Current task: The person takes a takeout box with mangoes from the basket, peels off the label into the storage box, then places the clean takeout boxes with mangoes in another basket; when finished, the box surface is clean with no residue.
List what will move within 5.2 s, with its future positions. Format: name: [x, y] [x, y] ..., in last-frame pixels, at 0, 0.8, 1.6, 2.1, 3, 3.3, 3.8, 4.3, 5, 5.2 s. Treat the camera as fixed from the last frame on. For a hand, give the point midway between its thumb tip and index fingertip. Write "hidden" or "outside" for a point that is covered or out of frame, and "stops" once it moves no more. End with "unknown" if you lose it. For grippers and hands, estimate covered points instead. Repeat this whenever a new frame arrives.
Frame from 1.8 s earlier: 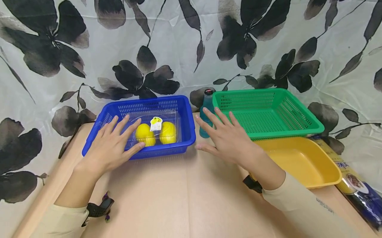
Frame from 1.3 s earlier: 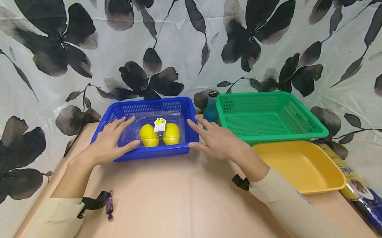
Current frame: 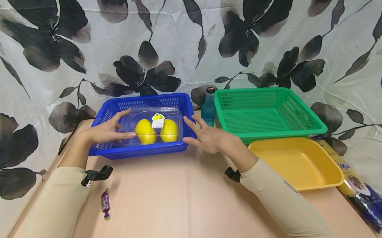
clear takeout box with mangoes: [150, 127] [143, 120] [145, 110] [158, 120] [201, 150] [210, 164] [214, 174] [210, 176] [205, 171] [205, 170]
white and yellow label sticker: [158, 121] [154, 118] [156, 105] [170, 114] [208, 144] [215, 154] [220, 163] [216, 165] [213, 160] [213, 162]
left hand: [130, 122] [119, 116] [111, 109] [121, 122] [152, 158] [161, 169] [168, 178] [174, 180] [177, 174] [178, 174]
right hand: [182, 128] [184, 125] [185, 115] [202, 122] [243, 145] [250, 156] [252, 167] [246, 169] [241, 165] [235, 162]

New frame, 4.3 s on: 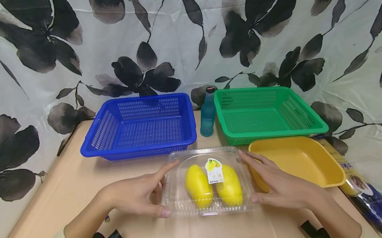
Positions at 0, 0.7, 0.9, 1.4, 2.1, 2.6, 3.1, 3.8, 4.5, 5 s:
clear takeout box with mangoes: [208, 182] [203, 176] stops
white and yellow label sticker: [214, 171] [212, 167] [212, 168] [212, 168] [212, 168] [212, 171] [212, 172] [212, 172] [210, 170] [211, 159]
left hand: [173, 185] [176, 179] [176, 179] [179, 179] stops
right hand: [245, 174] [239, 170] [234, 167] [214, 175] [204, 179] [203, 182] [203, 183] [206, 178] [208, 175] [213, 162]

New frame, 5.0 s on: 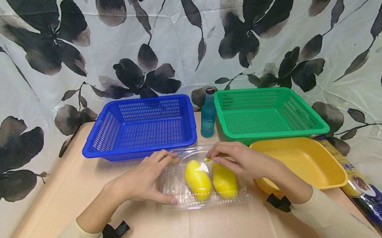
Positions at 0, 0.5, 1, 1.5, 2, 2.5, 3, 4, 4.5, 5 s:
white and yellow label sticker: [209, 160] [214, 158] [226, 146] [247, 138] [265, 139] [276, 148] [286, 155] [282, 170] stops
right hand: [212, 162] [214, 157] [226, 141] [248, 134] [267, 135] [278, 146] [286, 154] [284, 173] [282, 172] [281, 168]

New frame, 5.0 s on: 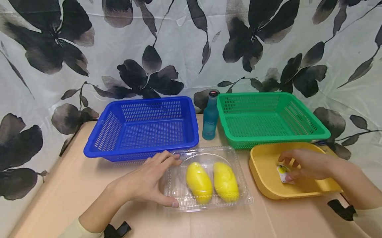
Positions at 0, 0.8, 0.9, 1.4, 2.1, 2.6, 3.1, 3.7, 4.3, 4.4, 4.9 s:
clear takeout box with mangoes: [207, 179] [207, 179] [207, 179] [207, 178] [207, 177] [207, 179] [209, 179] [217, 182] [233, 167] [237, 163] [252, 140]
left hand: [179, 184] [179, 184] [179, 183] [179, 184] [180, 183] [178, 182] [178, 183] [182, 187] [196, 175] [199, 172] [218, 153]
right hand: [282, 173] [267, 167] [264, 167] [249, 166] [234, 171] [233, 177] [233, 178] [246, 182] [267, 170] [270, 166] [286, 146]

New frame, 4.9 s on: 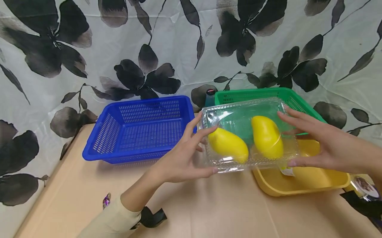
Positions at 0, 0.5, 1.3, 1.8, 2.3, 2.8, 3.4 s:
clear takeout box with mangoes: [249, 135] [262, 121] [267, 105] [263, 108] [258, 116] [254, 119] [255, 120]
left hand: [216, 149] [231, 135] [242, 117] [242, 113] [242, 120] [240, 124] [236, 137]
right hand: [284, 140] [298, 127] [297, 108] [289, 108] [283, 115] [278, 121] [279, 117]

